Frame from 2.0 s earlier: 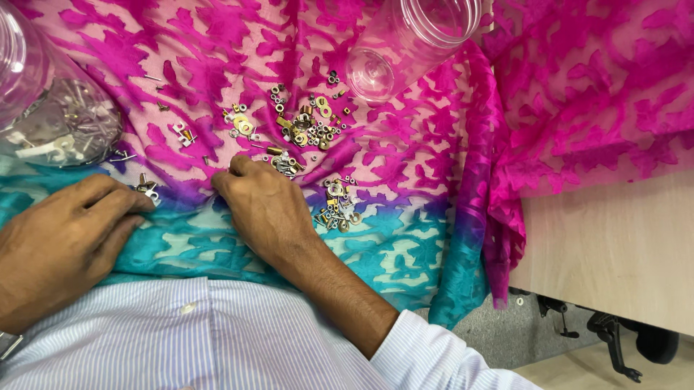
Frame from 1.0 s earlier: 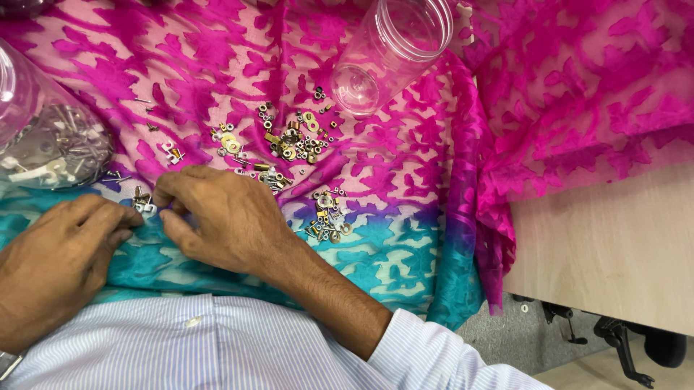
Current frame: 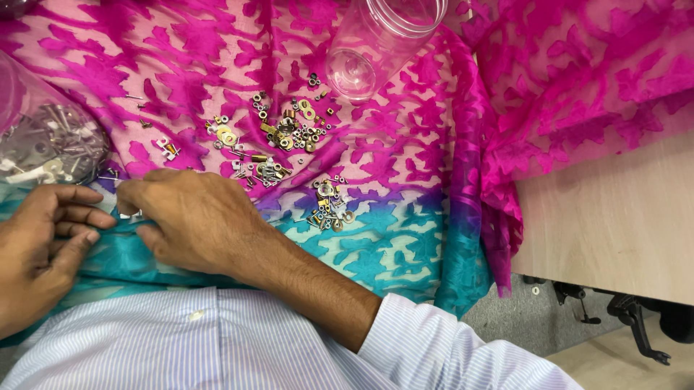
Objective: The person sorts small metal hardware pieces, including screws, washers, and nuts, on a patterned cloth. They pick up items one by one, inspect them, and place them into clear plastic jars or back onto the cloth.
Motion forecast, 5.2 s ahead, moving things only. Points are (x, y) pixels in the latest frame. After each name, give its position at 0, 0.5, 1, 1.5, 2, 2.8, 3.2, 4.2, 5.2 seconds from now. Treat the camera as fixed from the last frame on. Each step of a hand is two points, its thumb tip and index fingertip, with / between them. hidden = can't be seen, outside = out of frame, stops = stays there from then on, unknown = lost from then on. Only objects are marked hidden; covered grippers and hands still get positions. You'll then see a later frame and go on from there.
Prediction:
bunch of small screws and white spacers: (130, 213) hidden hidden hidden hidden (136, 206) (131, 206) (121, 206) (111, 223)
left hand: (89, 233)/(90, 197) (115, 231)/(94, 189) (102, 217)/(97, 184) (117, 247)/(115, 208) (124, 237)/(121, 201) (106, 233)/(76, 242) (118, 237)/(127, 206) (132, 224)/(135, 191) (127, 229)/(114, 206)
right hand: (149, 232)/(131, 207) (111, 260)/(125, 222) (125, 242)/(128, 225) outside outside (89, 233)/(95, 209) outside (186, 211)/(165, 192) (228, 216)/(211, 207)

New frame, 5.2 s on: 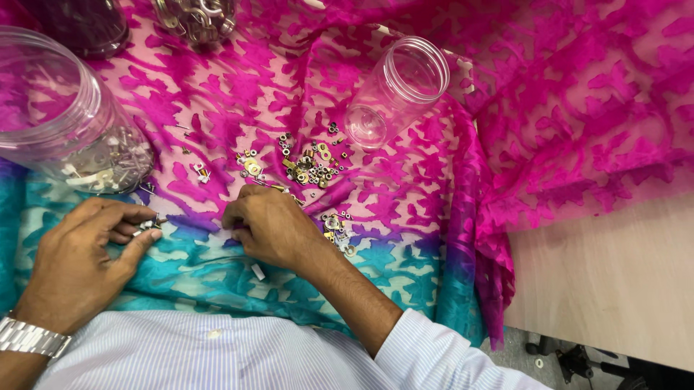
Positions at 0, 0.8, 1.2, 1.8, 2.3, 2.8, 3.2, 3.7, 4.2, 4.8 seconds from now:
bunch of small screws and white spacers: (150, 225) (172, 232) (167, 229) (159, 224) (156, 221) (147, 228) (144, 222) (141, 213) (136, 220) (140, 212)
left hand: (155, 236)/(149, 214) (160, 247)/(164, 236) (175, 236)/(179, 224) (185, 239)/(173, 224) (168, 240)/(172, 217) (159, 250)/(167, 227) (148, 238)/(149, 234) (145, 231)/(147, 213) (149, 237)/(139, 221) (151, 230)/(151, 209)
right hand: (243, 234)/(230, 225) (237, 222)/(232, 222) (221, 247)/(220, 219) (195, 224)/(196, 205) (179, 225)/(185, 214) (126, 106)/(123, 106) outside (156, 216)/(162, 195) (165, 225)/(159, 207) (170, 235)/(168, 211)

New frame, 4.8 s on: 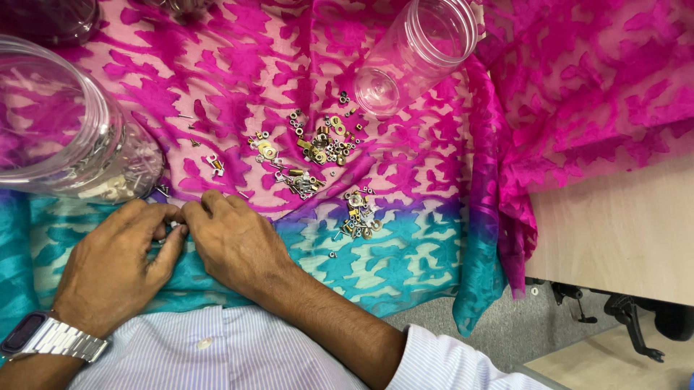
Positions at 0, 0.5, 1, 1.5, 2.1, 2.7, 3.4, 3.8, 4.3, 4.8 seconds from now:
bunch of small screws and white spacers: (173, 224) (184, 176) hidden hidden hidden hidden hidden hidden hidden hidden
left hand: (180, 235)/(174, 212) (184, 252)/(171, 230) (187, 249)/(162, 237) (171, 247)/(155, 254) (185, 225)/(196, 231) (157, 232)/(171, 229) (147, 239)/(163, 225) (150, 254)/(147, 226) (182, 240)/(171, 221) (175, 225)/(165, 211)
right hand: (201, 237)/(193, 213) (184, 189)/(189, 159) outside (11, 134)/(30, 126) (169, 150)/(179, 136) (144, 192)/(150, 171) (144, 249)/(146, 225) (136, 190)/(132, 171) (83, 99)/(79, 69) (182, 241)/(173, 202)

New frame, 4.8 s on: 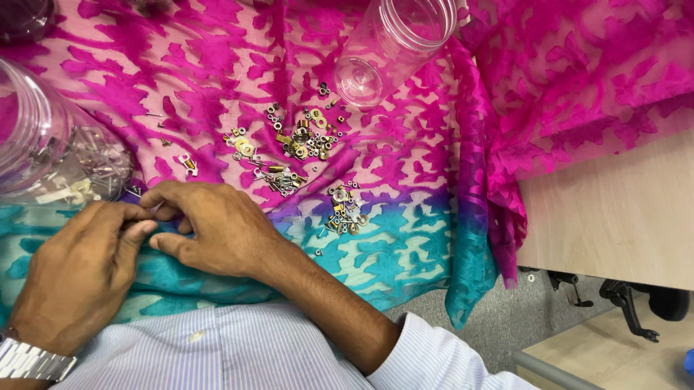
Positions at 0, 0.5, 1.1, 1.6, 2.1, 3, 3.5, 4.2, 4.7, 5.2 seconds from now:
thin silver screw: (133, 192) (133, 192) (133, 192) (133, 192) (133, 192) (127, 214) hidden hidden hidden hidden
left hand: (148, 228)/(137, 215) (154, 218)/(140, 223) (142, 241)/(124, 227) (133, 225)/(125, 208) (140, 240)/(128, 227) (138, 233)/(119, 206) (125, 247)/(106, 252) (154, 232)/(147, 230) (134, 203)/(145, 223) (135, 242)/(136, 216)
right hand: (154, 245)/(144, 204) (156, 238)/(156, 226) outside/(16, 117) (137, 175)/(139, 147) (171, 233)/(162, 208) (134, 166)/(147, 169) outside (160, 236)/(152, 222) (151, 224)/(155, 201) (42, 196)/(60, 162)

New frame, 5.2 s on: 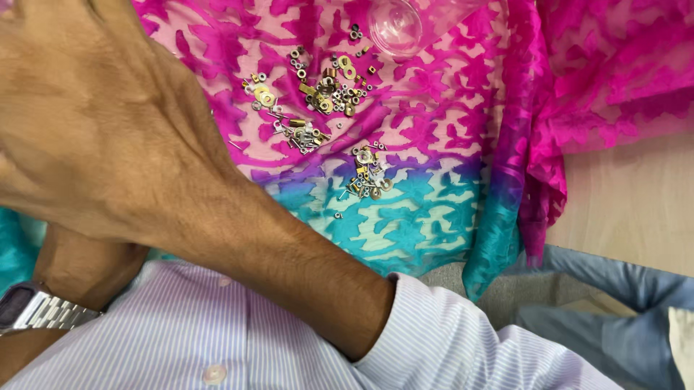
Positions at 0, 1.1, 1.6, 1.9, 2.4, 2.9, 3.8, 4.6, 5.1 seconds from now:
left hand: (147, 192)/(146, 164) (145, 198)/(131, 184) (160, 197)/(142, 184) (141, 208)/(123, 181) (124, 202)/(114, 190) (130, 180)/(139, 184) (158, 221)/(171, 194) (110, 194)/(110, 184) (177, 205)/(173, 189)
right hand: (36, 138)/(54, 99) (145, 193)/(156, 175) (153, 190)/(175, 186) (146, 152)/(162, 170) outside/(28, 98) (138, 201)/(137, 173) outside (156, 202)/(147, 185) (213, 173)/(193, 156)

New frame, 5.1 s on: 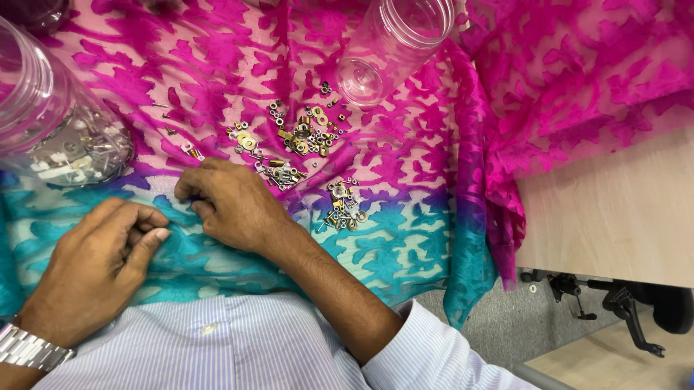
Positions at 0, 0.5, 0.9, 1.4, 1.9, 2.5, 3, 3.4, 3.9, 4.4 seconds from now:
left hand: (164, 237)/(160, 223) (171, 217)/(160, 198) (168, 222)/(161, 198) (161, 242)/(151, 223) (195, 220)/(189, 181) (186, 238)/(180, 228) (158, 241)/(157, 221) (176, 215)/(161, 215) (150, 169)/(178, 176) (207, 154)/(210, 134)
right hand: (199, 207)/(182, 192) (173, 195)/(158, 190) (174, 212)/(168, 199) (68, 143)/(63, 115) (164, 61)/(151, 58) outside (275, 149)/(285, 118) (229, 163)/(225, 140) (179, 160)/(176, 144) outside

